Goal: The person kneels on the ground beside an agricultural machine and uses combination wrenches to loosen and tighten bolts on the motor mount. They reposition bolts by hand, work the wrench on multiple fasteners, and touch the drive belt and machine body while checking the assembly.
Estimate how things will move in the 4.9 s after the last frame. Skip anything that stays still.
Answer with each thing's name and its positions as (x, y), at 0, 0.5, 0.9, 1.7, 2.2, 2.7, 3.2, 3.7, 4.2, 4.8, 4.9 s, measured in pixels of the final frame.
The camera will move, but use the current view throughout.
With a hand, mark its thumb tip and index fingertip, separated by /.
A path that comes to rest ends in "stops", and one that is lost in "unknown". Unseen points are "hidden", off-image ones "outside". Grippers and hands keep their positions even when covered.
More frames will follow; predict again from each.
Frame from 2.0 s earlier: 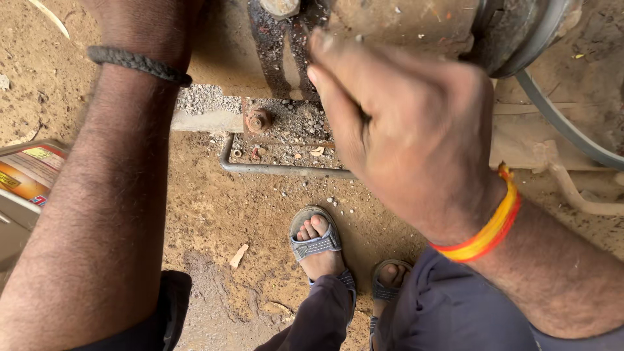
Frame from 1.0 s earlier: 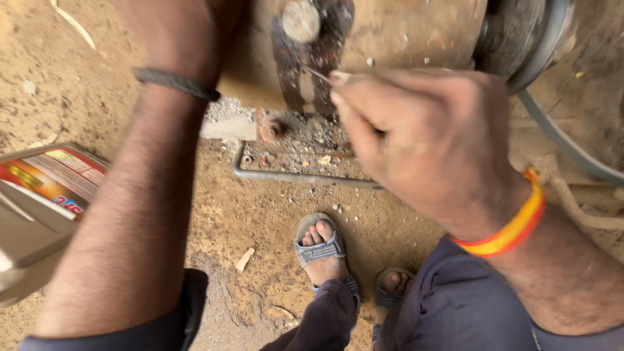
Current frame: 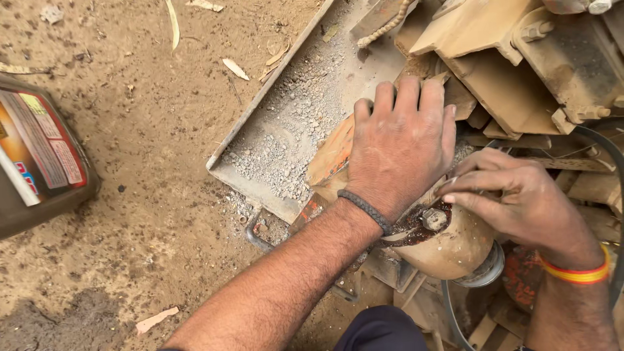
thin metal pin: (437, 198) (436, 202) (438, 204) (423, 229) (413, 246) (413, 275) hidden hidden hidden hidden hidden
left hand: (450, 112)/(431, 100) (451, 116)/(431, 102) (455, 106)/(433, 97) (479, 302)/(459, 287) (400, 249)/(400, 245) (398, 277)/(399, 271) (394, 286)/(390, 280) (258, 284)/(260, 277) (244, 270)/(242, 268) (258, 268)/(252, 269) (269, 272)/(263, 270)
right hand: (457, 205)/(446, 191) (456, 206)/(448, 190) (451, 204)/(441, 188) (497, 318)/(498, 312) outside outside outside outside outside outside outside

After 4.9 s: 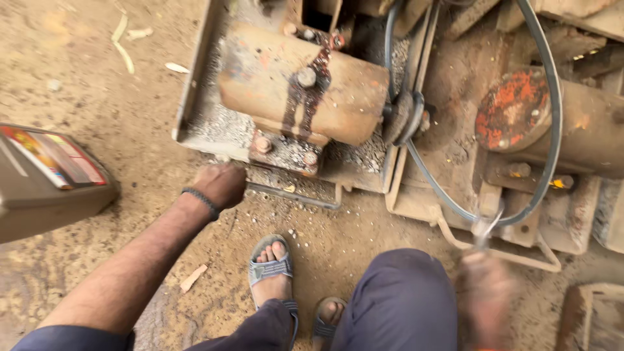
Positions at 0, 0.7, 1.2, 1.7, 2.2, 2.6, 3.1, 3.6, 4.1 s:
long steel ring wrench: (480, 249) (416, 128) (317, 176) (399, 79) (391, 66) (359, 162) (270, 106) (277, 124) (293, 140)
hex-head plug bolt: (307, 77) (307, 77) (307, 77) (307, 77) (301, 71) (307, 72) (308, 74) (294, 68) (306, 77)
left hand: (240, 178)/(238, 182) (313, 71)/(302, 61) (295, 71)/(299, 66) (319, 60)/(311, 53) (318, 72)/(300, 60) (335, 79)/(324, 85) (305, 105)/(299, 108) (294, 91)/(295, 121) (314, 104)/(313, 133)
right hand: (464, 246)/(457, 248) (352, 95)/(376, 98) (309, 141)/(307, 157) (379, 69)/(389, 74) (369, 61)/(384, 60) (342, 123)/(337, 130) (388, 86)/(401, 78) (388, 88)/(406, 89) (385, 109)/(408, 86)

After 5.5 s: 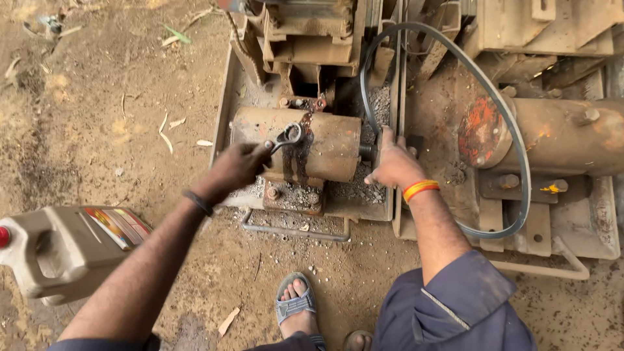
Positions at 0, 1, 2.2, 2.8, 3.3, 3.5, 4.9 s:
long steel ring wrench: (244, 169) (285, 197) (328, 214) (291, 213) (352, 194) (367, 159) (211, 147)
left hand: (268, 144)/(268, 167) (285, 154)/(294, 180) (313, 152)/(321, 177) (285, 155)/(294, 185) (302, 149)/(327, 160) (316, 136)/(352, 142) (242, 140)/(222, 161)
right hand: (368, 180)/(390, 125) (374, 179)/(392, 124) (375, 177)/(393, 123) (373, 180)/(391, 133) (371, 193)/(371, 186) (394, 163)/(398, 173) (220, 282)/(235, 253)

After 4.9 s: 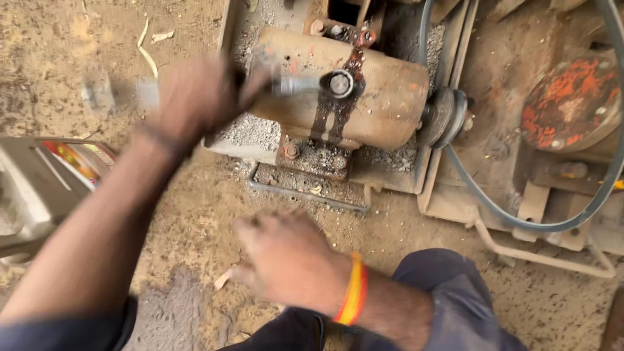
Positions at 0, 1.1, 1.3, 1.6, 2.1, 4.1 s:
long steel ring wrench: (219, 90) (389, 183) (404, 166) (294, 144) (278, 159) (229, 110)
hex-head plug bolt: (339, 84) (339, 90) (334, 87) (338, 87) (338, 90) (321, 89)
left hand: (263, 86)/(233, 110) (367, 144)/(390, 165) (376, 146)/(401, 163) (308, 148)/(284, 155) (299, 159)/(297, 171) (279, 108)/(248, 105)
right hand: (237, 277)/(253, 237) (439, 101)/(445, 102) (432, 108)/(429, 107) (431, 112)/(436, 105) (428, 114)/(461, 100) (423, 118)/(429, 118)

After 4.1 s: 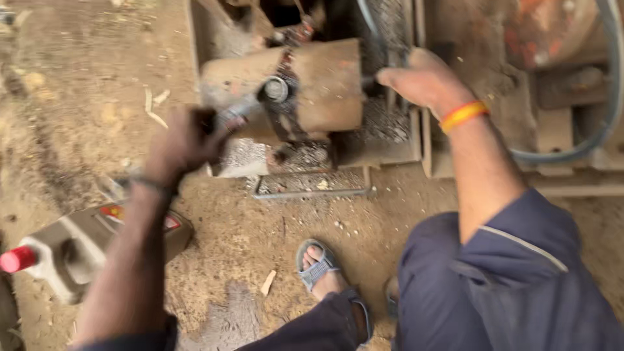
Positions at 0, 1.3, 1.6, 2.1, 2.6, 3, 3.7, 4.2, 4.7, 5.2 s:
long steel ring wrench: (200, 137) (356, 154) (332, 167) (361, 147) (298, 172) (186, 142) outside (228, 122) (393, 69) (397, 16)
hex-head plug bolt: (276, 90) (270, 91) (275, 91) (272, 90) (284, 89) (266, 77) (264, 82) (264, 82) (264, 82) (274, 70)
left hand: (241, 120)/(216, 127) (314, 122)/(342, 130) (307, 138)/(333, 153) (314, 119)/(345, 125) (318, 188)/(307, 163) (205, 131)/(190, 160) outside outside/(35, 80) (285, 68)/(314, 60) (304, 55)/(334, 46)
right hand: (384, 79)/(396, 76) (374, 79)/(385, 70) (366, 77)/(378, 58) (383, 56)/(396, 57) (383, 70)/(393, 70) (385, 69)/(402, 60) (390, 51)/(420, 53) (349, 178)/(349, 198) (481, 45)/(499, 78) outside

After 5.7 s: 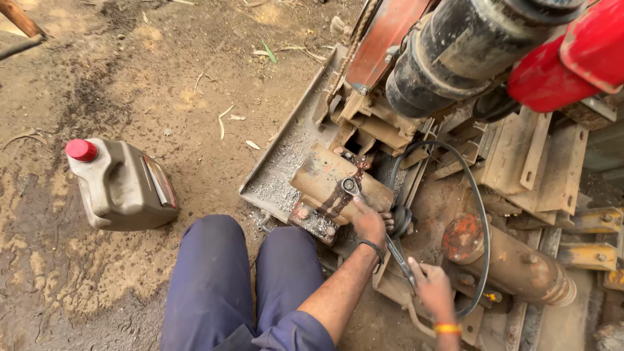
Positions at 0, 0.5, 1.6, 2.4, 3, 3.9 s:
long steel ring wrench: (386, 237) (357, 248) (405, 220) (399, 218) (397, 232) (405, 214)
left hand: (354, 197)/(381, 213) (352, 202)/(365, 234) (371, 197)/(400, 212) (363, 197)/(391, 214) (374, 204)/(398, 219) (372, 200)/(404, 209)
right hand: (412, 260)/(412, 281) (362, 260)/(358, 269) (421, 234)/(429, 255) (420, 233)/(429, 252) (418, 254)/(417, 271) (427, 230)/(448, 250)

